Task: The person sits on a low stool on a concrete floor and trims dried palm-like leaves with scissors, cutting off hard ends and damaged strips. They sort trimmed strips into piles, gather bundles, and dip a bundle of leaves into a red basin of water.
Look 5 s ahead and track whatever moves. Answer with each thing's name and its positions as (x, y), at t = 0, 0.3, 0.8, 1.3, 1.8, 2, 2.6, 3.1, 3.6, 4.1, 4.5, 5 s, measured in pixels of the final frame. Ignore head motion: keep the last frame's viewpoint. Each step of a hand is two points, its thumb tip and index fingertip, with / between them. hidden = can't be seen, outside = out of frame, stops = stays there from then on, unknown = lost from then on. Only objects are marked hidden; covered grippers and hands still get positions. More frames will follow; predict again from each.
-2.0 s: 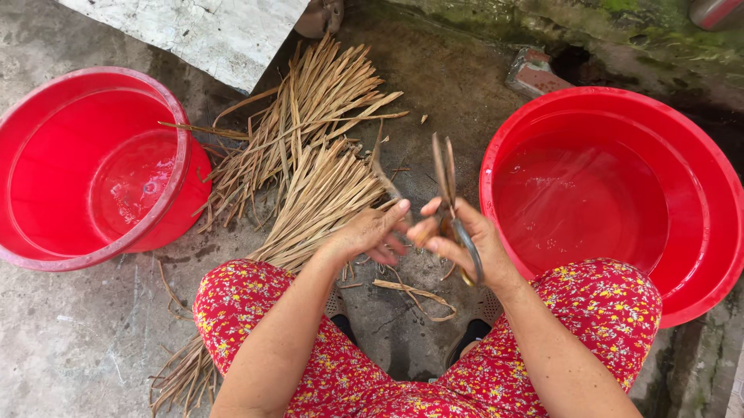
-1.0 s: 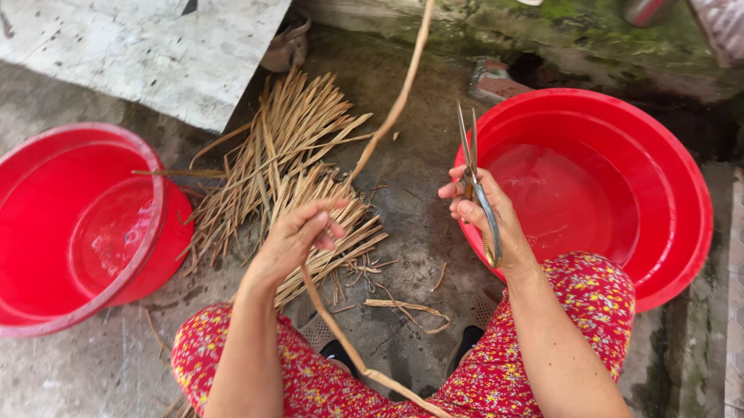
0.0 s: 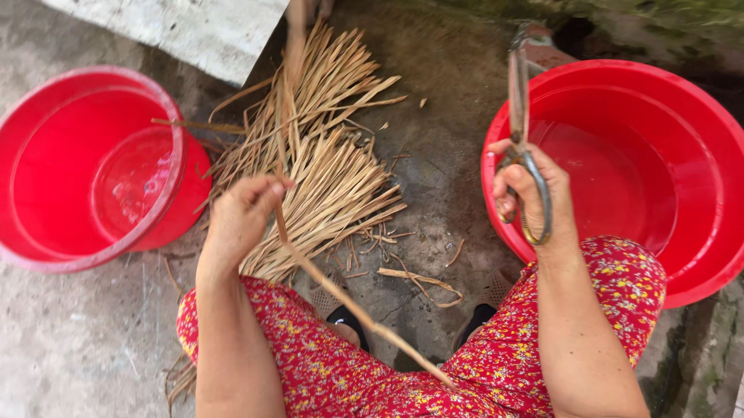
metal scissors: (521, 151) (515, 152) (503, 183) (504, 206) (492, 205) (500, 206) (499, 214) (506, 219) (527, 240) (520, 243) (516, 236) (511, 237)
bundle of pale dried leaf strips: (314, 215) (314, 215) (314, 215) (304, 202) (328, 235) (332, 230) (351, 245) (360, 247) stops
long dried leaf strip: (281, 215) (162, 119) (215, 196) hidden hidden hidden hidden hidden hidden hidden hidden hidden
long narrow dried leaf strip: hidden hidden hidden hidden hidden hidden hidden hidden hidden (307, 153) (287, 150) (326, 99)
left hand: (277, 189)/(285, 182) (166, 119)/(177, 113) (243, 186)/(239, 190) (310, 267)/(284, 229) (330, 278)/(311, 251) (325, 238)/(294, 219) (358, 252)/(346, 238) (314, 193)/(301, 178) (289, 172)/(276, 156) (310, 201)/(303, 203) (282, 191)/(271, 195) (344, 170)/(346, 169)
right hand: (508, 168)/(496, 152) (499, 171)/(493, 152) (485, 204)/(487, 180) (484, 229)/(494, 200) (475, 232)/(484, 202) (483, 236)/(493, 205) (485, 245)/(497, 209) (491, 251)/(503, 214) (510, 268)/(527, 232) (504, 273)/(520, 236) (499, 268)/(517, 232) (496, 268)/(515, 230)

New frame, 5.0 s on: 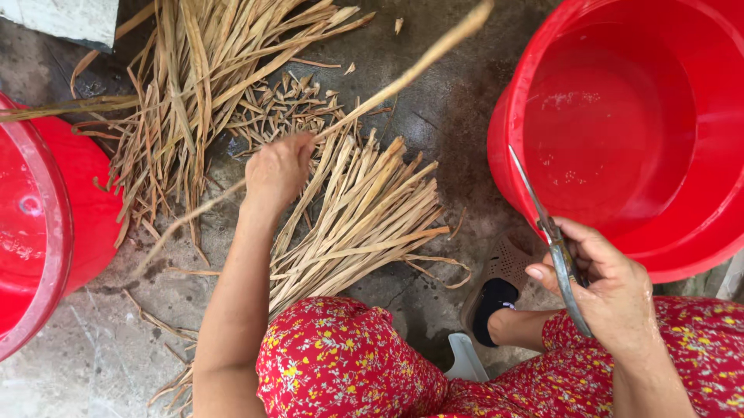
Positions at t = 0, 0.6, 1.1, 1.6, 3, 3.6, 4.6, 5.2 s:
metal scissors: (549, 232) (546, 240) (543, 226) (542, 238) (526, 229) (515, 230) (691, 221) (455, 264)
dried leaf strip with a wide end: hidden (326, 190) (339, 166) (506, 263) (496, 231) (490, 247) (613, 242) (314, 181)
left hand: (309, 145)/(310, 140) (331, 195)/(325, 188) (342, 180)/(345, 163) (509, 265)/(514, 230) (498, 205)/(487, 194) (491, 208)/(483, 187) (453, 167)/(471, 154) (303, 115)/(326, 110)
right hand: (533, 273)/(551, 221) (528, 282)/(548, 226) (510, 274)/(534, 212) (515, 286)/(523, 223) (482, 276)/(541, 206) (478, 283)/(528, 215) (636, 245)/(631, 196) (463, 298)/(452, 250)

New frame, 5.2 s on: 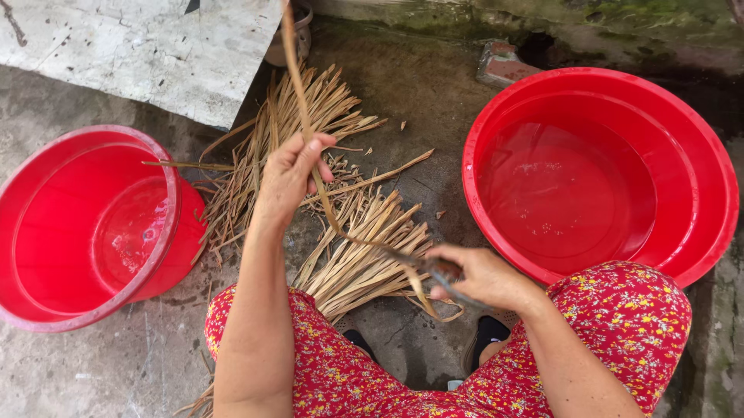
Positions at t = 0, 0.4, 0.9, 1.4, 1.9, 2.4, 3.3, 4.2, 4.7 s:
metal scissors: (428, 269) (466, 213) (456, 226) (450, 209) (502, 183) (513, 187) (545, 226) (555, 222) (557, 219)
bundle of pale dried leaf strips: (355, 261) (355, 261) (355, 261) (355, 261) (355, 261) (355, 261) (355, 261) (355, 261) (360, 278)
dried leaf strip with a wide end: (320, 186) (360, 193) (371, 216) (295, 142) (273, 151) hidden hidden hidden hidden
thin pale dried leaf strip: hidden hidden hidden hidden hidden hidden (279, 206) (334, 198) (331, 193)
left hand: (315, 143)/(330, 144) (354, 209)/(363, 217) (365, 229)/(371, 240) (268, 137)/(300, 130) (257, 142)/(270, 140) (229, 202)/(226, 212) (301, 203)/(285, 187) (334, 208)/(321, 195) (369, 272)/(340, 259)
right hand: (433, 296)/(428, 261) (453, 240)/(454, 205) (443, 241)/(442, 233) (433, 229)/(441, 204) (478, 200)/(484, 184) (494, 207)/(494, 193) (524, 246)/(527, 230) (533, 246)/(534, 229) (537, 238)/(532, 216)

